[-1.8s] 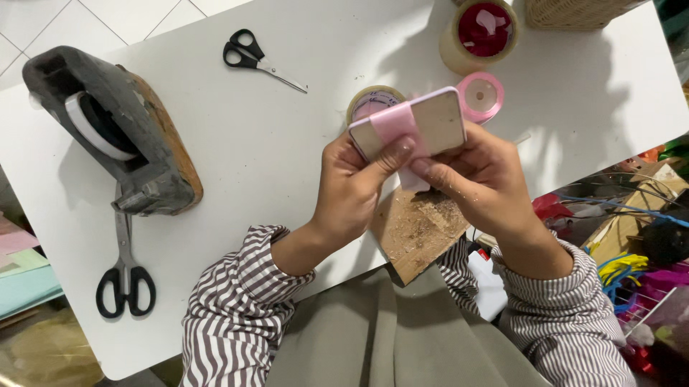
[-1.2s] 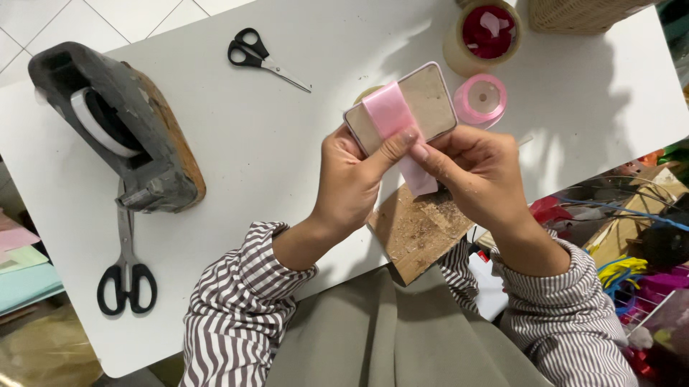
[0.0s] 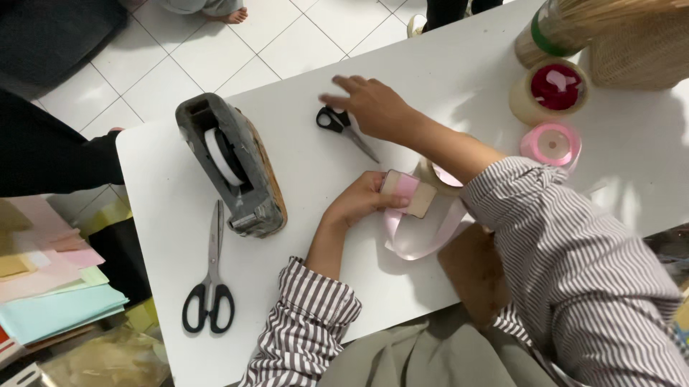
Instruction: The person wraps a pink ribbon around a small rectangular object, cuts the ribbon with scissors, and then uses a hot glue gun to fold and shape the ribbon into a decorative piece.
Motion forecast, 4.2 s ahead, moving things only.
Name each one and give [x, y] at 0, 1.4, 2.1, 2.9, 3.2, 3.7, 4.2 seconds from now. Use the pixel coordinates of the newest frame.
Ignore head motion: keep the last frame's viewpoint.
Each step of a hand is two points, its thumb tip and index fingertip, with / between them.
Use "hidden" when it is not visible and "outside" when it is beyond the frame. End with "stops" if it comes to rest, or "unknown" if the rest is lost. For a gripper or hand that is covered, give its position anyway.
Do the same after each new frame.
small beige rectangular card: [409, 193] [402, 161] [464, 189] [483, 209] [482, 211] [479, 205] [477, 202]
small black-handled scissors: [344, 128] [489, 150] [541, 284] [525, 253] stops
pink satin ribbon piece: [405, 189] [395, 161] [455, 184] [472, 201] [472, 202] [470, 198] [467, 196]
left hand: [412, 203]/[414, 189] [403, 170]/[406, 159] [468, 204]/[471, 187] [482, 223]/[487, 208] [482, 225]/[487, 213] [481, 221]/[487, 205] [480, 219]/[484, 200]
right hand: [359, 110]/[338, 103] [473, 187]/[483, 189] [546, 328]/[583, 304] [546, 296]/[593, 269] [548, 290]/[590, 259] [553, 291]/[602, 262] [553, 289]/[601, 264]

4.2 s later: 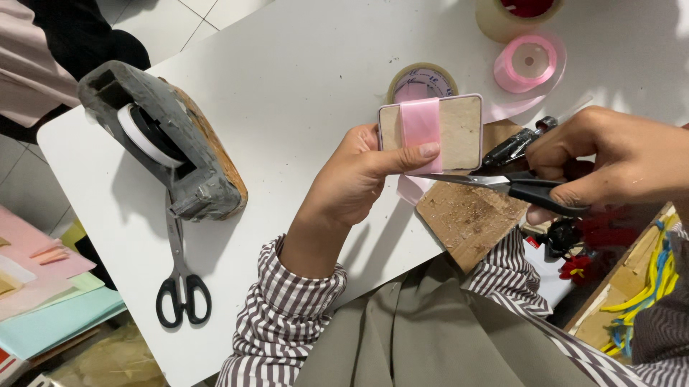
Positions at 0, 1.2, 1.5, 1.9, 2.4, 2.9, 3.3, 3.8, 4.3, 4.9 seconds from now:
small beige rectangular card: [433, 134] [425, 119] [432, 123] [437, 127] [429, 121] [314, 104] [403, 142] [449, 184] [413, 146] [350, 194]
small black-handled scissors: [497, 184] [507, 172] [503, 177] [502, 181] [501, 187] [398, 193] [466, 179] [564, 264] [489, 240] [384, 225]
pink satin ribbon piece: [420, 129] [410, 118] [417, 122] [423, 125] [414, 118] [299, 106] [393, 136] [445, 179] [405, 140] [343, 193]
left hand: [435, 153]/[443, 132] [422, 139]/[434, 120] [430, 144]/[439, 125] [434, 148]/[441, 130] [427, 141]/[427, 125] [336, 133]/[332, 111] [405, 168]/[403, 125] [445, 211]/[455, 183] [417, 168]/[410, 142] [364, 206]/[351, 188]
right hand: [532, 221]/[584, 185] [544, 212]/[608, 171] [542, 217]/[603, 175] [539, 219]/[603, 174] [547, 214]/[598, 182] [430, 199]/[442, 196] [462, 193]/[460, 193] [642, 314]/[531, 292] [473, 284]/[498, 275] [390, 238]/[395, 223]

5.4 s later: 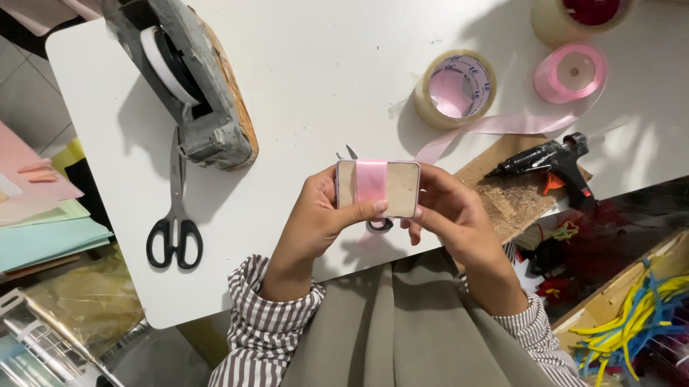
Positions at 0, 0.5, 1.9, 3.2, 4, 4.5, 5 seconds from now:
small beige rectangular card: [379, 189] [395, 204] [402, 209] [399, 199] [411, 189] [371, 119] [353, 119]
pink satin ribbon piece: [371, 184] [390, 197] [421, 220] [414, 227] [404, 222] [390, 218] [385, 211]
left hand: [389, 208]/[381, 183] [401, 221]/[398, 199] [415, 236]/[407, 222] [407, 240]/[405, 225] [398, 212]/[398, 207] [385, 205]/[393, 203] [381, 197]/[383, 190]
right hand: [410, 208]/[401, 164] [418, 224]/[419, 164] [428, 245]/[420, 206] [426, 235]/[421, 158] [424, 178]/[434, 149] [384, 119]/[399, 103] [389, 235]/[395, 189]

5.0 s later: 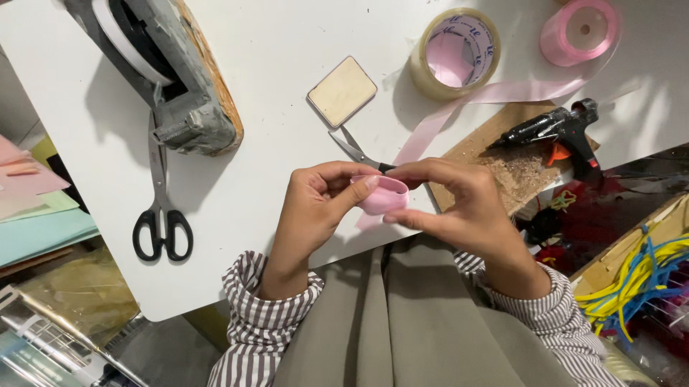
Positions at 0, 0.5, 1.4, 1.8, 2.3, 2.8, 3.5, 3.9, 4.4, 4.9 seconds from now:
small black-handled scissors: [364, 159] [364, 159] [398, 186] [424, 218] [513, 252] [524, 225] [514, 204] [527, 204] [527, 200] [608, 184]
pink satin ribbon piece: [382, 195] [396, 184] [359, 148] [361, 147] [372, 150] [416, 175] [431, 171] [440, 179] [445, 182] [446, 210]
left hand: [377, 180]/[379, 171] [402, 189]/[399, 179] [348, 153]/[357, 158] [352, 153]/[357, 153] [365, 153]/[372, 149] [413, 175]/[412, 173] [425, 173]/[419, 176] [436, 179]/[428, 180] [442, 185]/[435, 184] [451, 214]/[445, 209]
right hand: [388, 220]/[392, 170] [405, 199]/[409, 175] [393, 204]/[412, 191] [442, 250]/[432, 224] [535, 305]/[425, 275] [539, 270]/[440, 271] [550, 251]/[476, 276] [556, 251]/[478, 275] [548, 252]/[472, 270] [469, 230]/[500, 167]

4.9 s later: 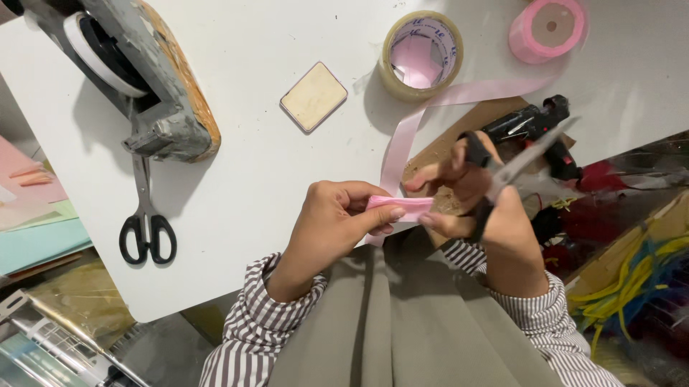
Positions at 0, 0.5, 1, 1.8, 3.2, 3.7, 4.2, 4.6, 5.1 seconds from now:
small black-handled scissors: [502, 177] [508, 223] [453, 273] [467, 268] [444, 243] [513, 199] [664, 143] [686, 123] [665, 95]
pink satin ribbon piece: [402, 209] [388, 183] [385, 207] [407, 236] [404, 230] [431, 221] [429, 35] [439, 46] [436, 48]
left hand: [403, 213]/[399, 208] [415, 194]/[410, 175] [400, 217]/[403, 213] [416, 249]/[424, 239] [414, 245]/[413, 236] [440, 233]/[438, 228] [417, 56]/[406, 68] [415, 55]/[416, 59] [423, 47]/[428, 49]
right hand: [426, 228]/[454, 165] [410, 196]/[453, 182] [543, 338]/[439, 297] [539, 316]/[471, 301] [510, 266]/[483, 297] [562, 266]/[501, 269] [612, 170]/[630, 176] [634, 154]/[645, 153] [672, 128]/[635, 120]

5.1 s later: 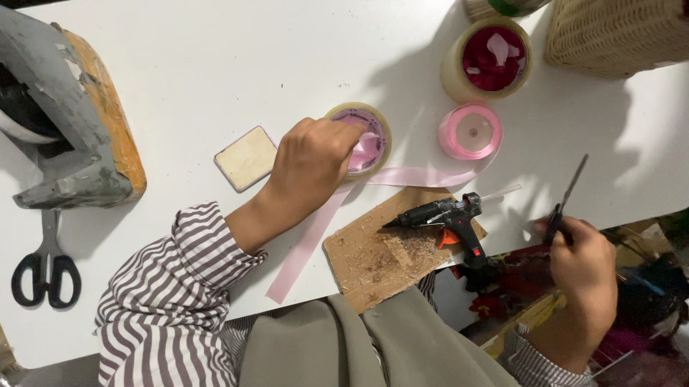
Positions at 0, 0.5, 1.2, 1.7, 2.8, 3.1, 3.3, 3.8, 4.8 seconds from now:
small black-handled scissors: [561, 209] [532, 177] [501, 195] stops
pink satin ribbon piece: [362, 145] [352, 125] [339, 266] [328, 258] [339, 264] [349, 275] [348, 276] [348, 274] [347, 267]
black hot glue gun: [446, 215] [446, 215] [446, 215] [442, 215] [427, 303] [429, 303] [426, 295] [424, 292] [417, 306]
left hand: [350, 141]/[354, 145] [361, 136]/[358, 114] [338, 264]/[344, 262] [328, 259]/[325, 260] [334, 266]/[323, 276] [340, 276]/[332, 285] [341, 276]/[330, 287] [341, 276]/[330, 286] [341, 269]/[333, 281]
right hand: [563, 239]/[538, 223] [546, 199]/[559, 187] [411, 241]/[419, 226] [453, 241]/[462, 230] [405, 316]/[418, 289] [405, 314]/[418, 292] [404, 308]/[418, 288] [401, 306]/[417, 290] [399, 326]/[414, 307]

